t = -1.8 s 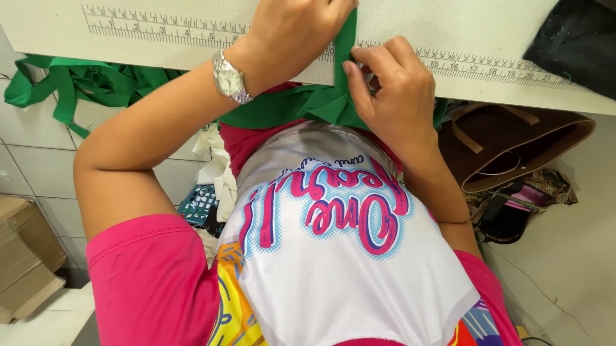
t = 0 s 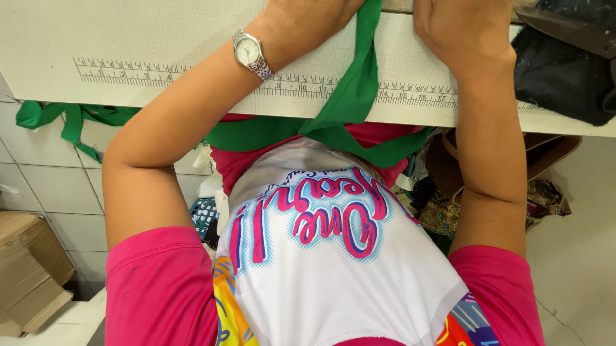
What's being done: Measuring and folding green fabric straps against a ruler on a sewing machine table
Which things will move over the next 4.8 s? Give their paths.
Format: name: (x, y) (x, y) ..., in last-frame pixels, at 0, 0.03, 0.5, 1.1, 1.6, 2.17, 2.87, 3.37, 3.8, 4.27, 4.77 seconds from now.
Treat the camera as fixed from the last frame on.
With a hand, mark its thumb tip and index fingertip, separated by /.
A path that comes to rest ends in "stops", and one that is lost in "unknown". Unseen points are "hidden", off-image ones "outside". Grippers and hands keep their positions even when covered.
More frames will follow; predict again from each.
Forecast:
long green fabric strap: hidden hidden (352, 69) (361, 77) (335, 110) (349, 101) (355, 72) (346, 100) (359, 77) (351, 95) (331, 105)

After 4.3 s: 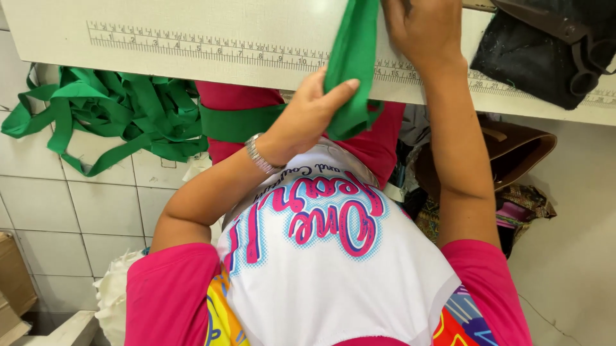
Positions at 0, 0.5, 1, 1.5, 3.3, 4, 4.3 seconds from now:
long green fabric strap: (352, 62) (334, 67) (354, 53) (357, 28) (336, 51) (348, 47) (354, 28)
left hand: (357, 83)/(365, 72) (341, 87)/(327, 60) (343, 68)/(342, 79) (352, 77)/(351, 67) (342, 76)/(333, 52) (329, 82)/(335, 79) (341, 79)/(349, 69)

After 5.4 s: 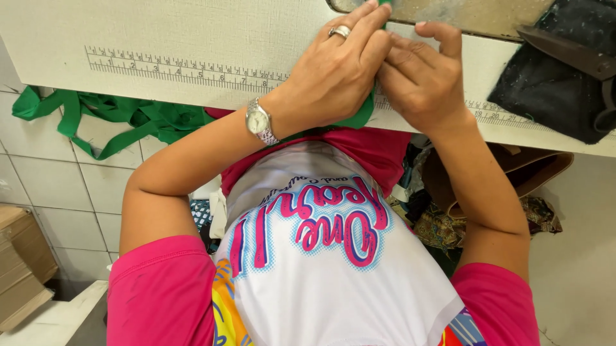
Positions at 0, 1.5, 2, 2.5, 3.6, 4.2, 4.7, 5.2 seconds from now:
long green fabric strap: (366, 104) (376, 103) (343, 118) (363, 82) (375, 54) (361, 93) (350, 94) (338, 96)
left hand: (375, 56)/(385, 37) (365, 138)/(367, 105) (348, 139)/(342, 120) (341, 129)/(353, 116) (363, 93)/(375, 70) (382, 32)/(372, 32) unknown
right hand: (382, 52)/(380, 67) (390, 47)/(411, 18) (363, 110)/(357, 101) (360, 119)/(359, 120) (381, 69)/(378, 83) (405, 17)/(411, 44) unknown

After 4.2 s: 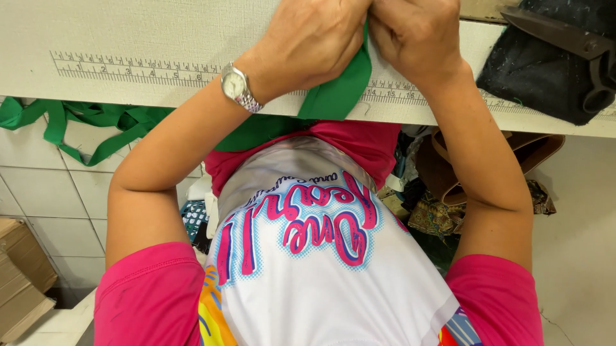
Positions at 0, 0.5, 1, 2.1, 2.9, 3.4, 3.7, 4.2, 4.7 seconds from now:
long green fabric strap: (345, 85) (333, 87) (320, 89) (317, 95) (316, 99) (317, 93) (319, 92) (320, 89) (330, 94)
large black scissors: (587, 48) (587, 48) (587, 48) hidden (426, 107) (569, 77) (561, 73) stops

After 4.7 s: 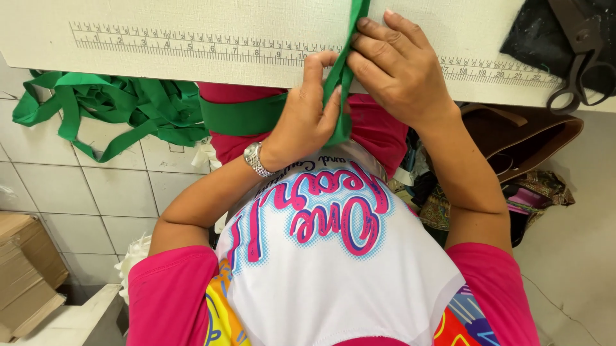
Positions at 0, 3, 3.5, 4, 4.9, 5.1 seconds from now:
long green fabric strap: (344, 65) (350, 43) (358, 35) (353, 36) (328, 67) (329, 70)
right hand: (350, 53)/(349, 56) outside/(377, 11) outside outside (364, 80)/(381, 40) (356, 110)/(361, 98)

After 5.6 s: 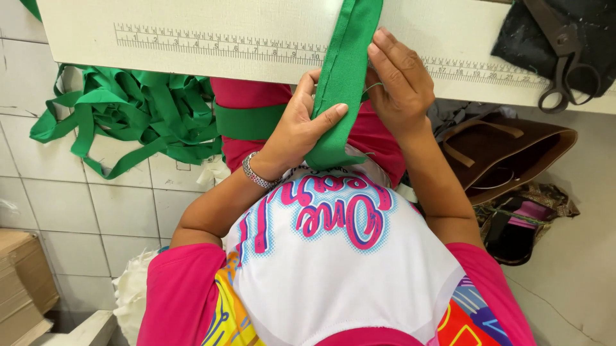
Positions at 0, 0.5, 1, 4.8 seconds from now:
long green fabric strap: (344, 75) (350, 92) (363, 62) (345, 48)
left hand: (344, 104)/(341, 77) (345, 115)/(340, 90) (349, 103)/(358, 96) (346, 57)/(337, 32)
right hand: (365, 61)/(371, 49) (362, 70)/(354, 67) (367, 72)/(365, 76) unknown

